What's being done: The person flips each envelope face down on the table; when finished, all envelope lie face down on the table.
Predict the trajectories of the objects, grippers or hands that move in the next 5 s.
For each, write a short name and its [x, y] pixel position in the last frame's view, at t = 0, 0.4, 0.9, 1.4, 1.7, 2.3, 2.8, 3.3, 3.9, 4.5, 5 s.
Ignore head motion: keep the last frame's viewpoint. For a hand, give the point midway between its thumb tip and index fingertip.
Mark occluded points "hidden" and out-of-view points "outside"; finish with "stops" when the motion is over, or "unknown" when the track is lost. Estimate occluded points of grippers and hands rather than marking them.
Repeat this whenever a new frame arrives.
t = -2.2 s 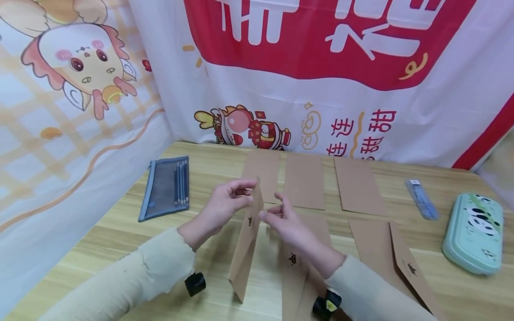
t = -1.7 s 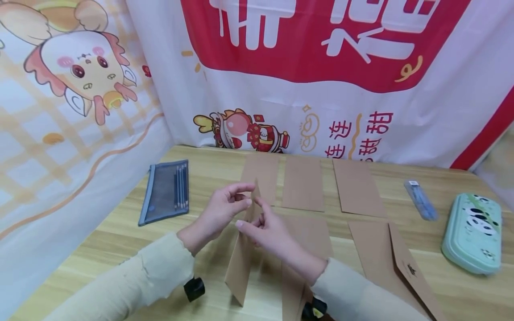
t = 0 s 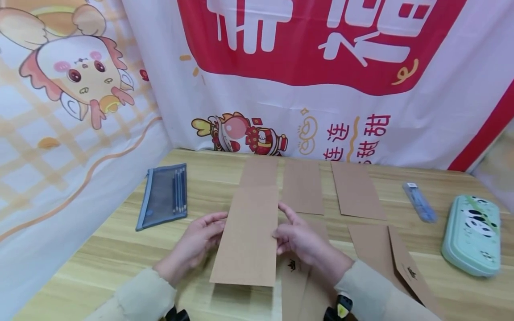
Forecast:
brown kraft envelope: [249, 234] [248, 235] [245, 245] [244, 256] stops
brown kraft envelope: [307, 270] [307, 270] [307, 270] [307, 270] [307, 270] [307, 270] [307, 270] [307, 270] [307, 270] [290, 260] [274, 253]
left hand: [223, 220] [223, 219] [223, 228] [223, 239] [220, 241] [227, 229] [266, 226] [279, 235] [281, 235] [267, 215] [257, 206]
right hand: [271, 217] [271, 219] [269, 228] [267, 242] [264, 244] [266, 235] [304, 219] [327, 235] [326, 239] [310, 231] [289, 227]

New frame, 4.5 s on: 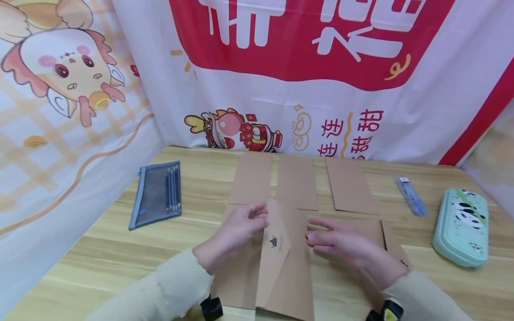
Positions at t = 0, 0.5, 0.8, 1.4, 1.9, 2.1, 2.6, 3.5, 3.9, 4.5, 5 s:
brown kraft envelope: [286, 257] [269, 250] [275, 250] [281, 249] [282, 249] [282, 250] [279, 250] [293, 247] [291, 236] [295, 225] [298, 237]
left hand: [263, 212] [252, 203] [262, 200] [279, 201] [280, 203] [280, 203] [279, 204] [286, 206] [257, 204] [261, 219] [266, 231]
right hand: [305, 227] [284, 224] [281, 224] [282, 225] [290, 213] [287, 214] [273, 219] [292, 222] [307, 216] [313, 214] [316, 225]

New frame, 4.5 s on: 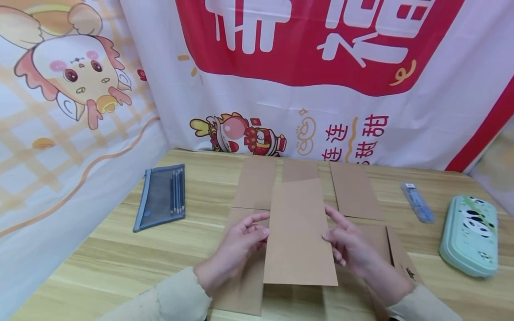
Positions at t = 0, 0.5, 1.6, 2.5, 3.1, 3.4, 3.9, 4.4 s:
brown kraft envelope: [299, 230] [302, 242] [300, 264] stops
left hand: [265, 223] [270, 235] [272, 253] [320, 227] [347, 241] [352, 247] [351, 243] [346, 236]
right hand: [318, 219] [320, 230] [317, 255] [391, 230] [415, 245] [412, 250] [409, 252] [393, 249]

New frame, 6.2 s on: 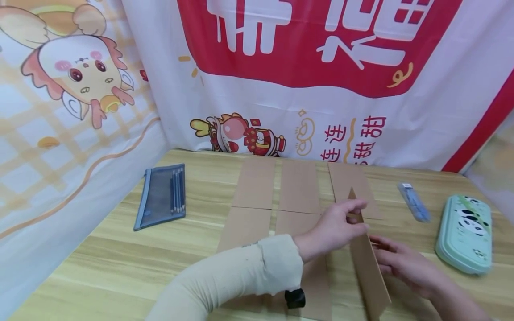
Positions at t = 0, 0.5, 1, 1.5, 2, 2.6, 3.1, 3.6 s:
brown kraft envelope: [367, 257] [367, 257] [369, 257] [374, 246] [373, 229] [378, 248] [380, 263] [379, 268]
left hand: [364, 214] [365, 213] [363, 214] [348, 216] [333, 216] [337, 222] [341, 242] [343, 248]

